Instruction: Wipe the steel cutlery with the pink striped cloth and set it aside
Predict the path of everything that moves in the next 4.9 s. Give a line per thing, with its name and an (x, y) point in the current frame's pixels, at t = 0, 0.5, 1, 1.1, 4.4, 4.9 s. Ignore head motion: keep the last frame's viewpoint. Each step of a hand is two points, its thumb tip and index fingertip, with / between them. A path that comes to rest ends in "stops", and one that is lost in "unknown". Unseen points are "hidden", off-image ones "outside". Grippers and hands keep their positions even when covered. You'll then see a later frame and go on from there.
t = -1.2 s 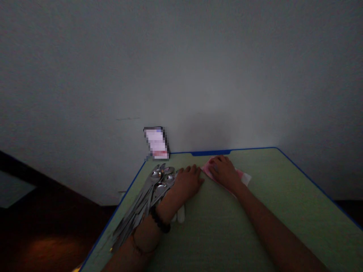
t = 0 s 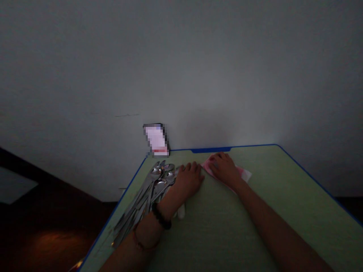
pink and white striped cloth: (229, 173) (229, 173) (229, 173) (229, 173) (229, 143) (222, 174)
small steel fork with white handle: (181, 206) (181, 206) (179, 195) (180, 195) (206, 175) (215, 179)
left hand: (202, 177)/(202, 168) (186, 177)/(188, 164) (187, 191)/(179, 191) (187, 194)/(183, 191) (212, 180)/(219, 184) (225, 196)/(227, 189)
right hand: (211, 164)/(211, 160) (212, 164)/(211, 160) (212, 164)/(211, 160) (212, 164)/(211, 161) (236, 157)/(231, 149) (219, 172)/(219, 175)

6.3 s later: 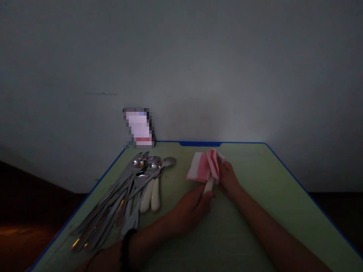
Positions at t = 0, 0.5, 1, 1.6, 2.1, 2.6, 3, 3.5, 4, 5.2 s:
pink and white striped cloth: (205, 166) (204, 159) (207, 157) (208, 158) (207, 159) (211, 156) (208, 158) (202, 165) hidden (205, 161)
small steel fork with white handle: (210, 179) (202, 167) (209, 173) (216, 176) (213, 172) (218, 171) (216, 172) (209, 182) (211, 171) (210, 176)
left hand: (212, 193)/(211, 203) (205, 182)/(207, 187) (210, 189)/(213, 194) (216, 199)/(215, 208) (211, 189)/(210, 203) (216, 199)/(216, 200) (216, 195)/(215, 199) (215, 199)/(213, 202) (212, 194)/(212, 198) (212, 189)/(209, 203)
right hand: (216, 157)/(208, 162) (214, 157)/(207, 157) (218, 155)/(209, 157) (218, 152)/(210, 155) (215, 155)/(211, 157) (221, 148)/(212, 152) (219, 150)/(211, 154) (208, 160)/(207, 164) unknown

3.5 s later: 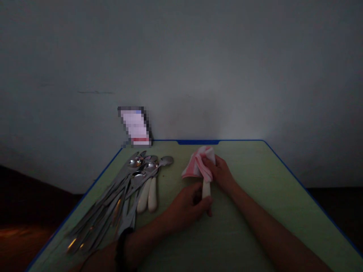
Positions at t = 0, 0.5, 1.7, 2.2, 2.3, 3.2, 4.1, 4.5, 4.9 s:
pink and white striped cloth: (199, 165) hidden (202, 160) (201, 162) (200, 162) (203, 166) (205, 154) stops
small steel fork with white handle: (206, 181) (208, 170) (207, 175) (205, 177) (204, 178) (206, 180) (205, 171) (211, 172) (212, 171)
left hand: (212, 199)/(211, 201) (209, 193)/(210, 198) (210, 189)/(207, 202) (209, 190)/(206, 206) (211, 192)/(207, 208) (210, 191)/(208, 206) (202, 184)/(208, 192) (211, 195)/(209, 206) (209, 195)/(208, 210)

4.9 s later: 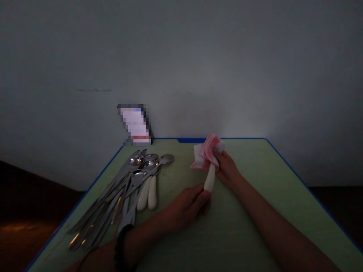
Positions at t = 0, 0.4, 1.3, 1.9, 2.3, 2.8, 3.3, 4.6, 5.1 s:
pink and white striped cloth: (208, 153) (208, 154) (204, 155) (196, 161) (206, 155) (201, 160) (209, 159) (198, 173) (192, 174)
small steel fork with white handle: (212, 169) (213, 170) (210, 173) (207, 175) (208, 175) (204, 173) (211, 178) (200, 162) (197, 159)
left hand: (209, 193)/(208, 209) (211, 196)/(211, 210) (213, 194)/(212, 199) (213, 193)/(212, 197) (209, 193)/(209, 203) (205, 182)/(206, 195) (212, 190)/(204, 212) (199, 161)/(206, 160) (196, 151)/(199, 152)
right hand: (214, 149)/(212, 150) (214, 149)/(211, 150) (212, 151)/(209, 158) (203, 157)/(199, 162) (211, 153)/(211, 160) (211, 159)/(207, 166) (216, 153)/(209, 156) (203, 166)/(198, 159) (198, 167)/(193, 166)

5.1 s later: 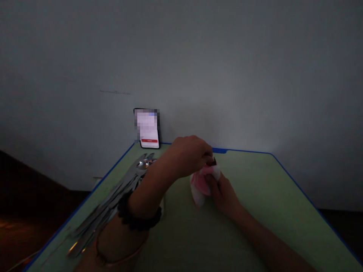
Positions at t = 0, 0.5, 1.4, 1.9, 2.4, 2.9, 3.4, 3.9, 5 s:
pink and white striped cloth: (202, 183) (202, 181) (205, 191) (205, 191) (209, 186) (208, 204) (200, 211) (204, 201) (204, 198)
small steel fork with white handle: (210, 168) (211, 169) (218, 172) (217, 173) (211, 169) (210, 176) (211, 181) (212, 186) (212, 173)
left hand: (211, 160)/(212, 161) (216, 151)/(213, 152) (216, 167)/(214, 170) (214, 168)/(213, 171) (209, 164)/(204, 166) (208, 169)/(202, 171) (205, 175)/(197, 174) (206, 180)/(200, 188) (212, 171)/(201, 173)
right hand: (209, 177)/(204, 174) (205, 185)/(203, 178) (211, 179)/(209, 188) (210, 179)/(209, 189) (215, 172)/(210, 174) (206, 186)/(205, 193) (202, 189)/(200, 195) (204, 188)/(201, 189) (206, 181)/(205, 189)

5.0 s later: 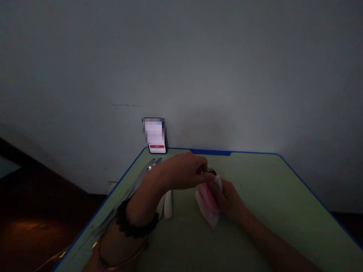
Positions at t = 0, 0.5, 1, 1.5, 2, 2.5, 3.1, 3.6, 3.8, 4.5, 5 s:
pink and white striped cloth: (209, 199) (203, 167) (219, 159) (239, 175) (253, 191) (253, 193) (230, 172) (230, 183) (228, 183) (238, 188) (231, 167)
small steel fork with white handle: (216, 176) (211, 162) (207, 147) (215, 153) (232, 171) (228, 174) (219, 163) (221, 164) (222, 165) (224, 167) (221, 161)
left hand: (214, 174)/(205, 176) (195, 138)/(192, 150) (194, 139)/(192, 153) (203, 156)/(206, 135) (222, 165)/(219, 159) (224, 167)/(207, 175) (211, 158)/(202, 166) (214, 168)/(212, 170) (218, 168)/(213, 170) (208, 164)/(201, 177) (204, 162)/(193, 178)
right hand: (210, 183)/(210, 191) (193, 155)/(194, 162) (212, 155)/(210, 158) (224, 164)/(228, 171) (236, 180)/(233, 182) (236, 186)/(232, 186) (222, 177)/(226, 171) (221, 175)/(221, 177) (220, 173)/(218, 177) (227, 179)/(222, 181) (228, 172)/(227, 169)

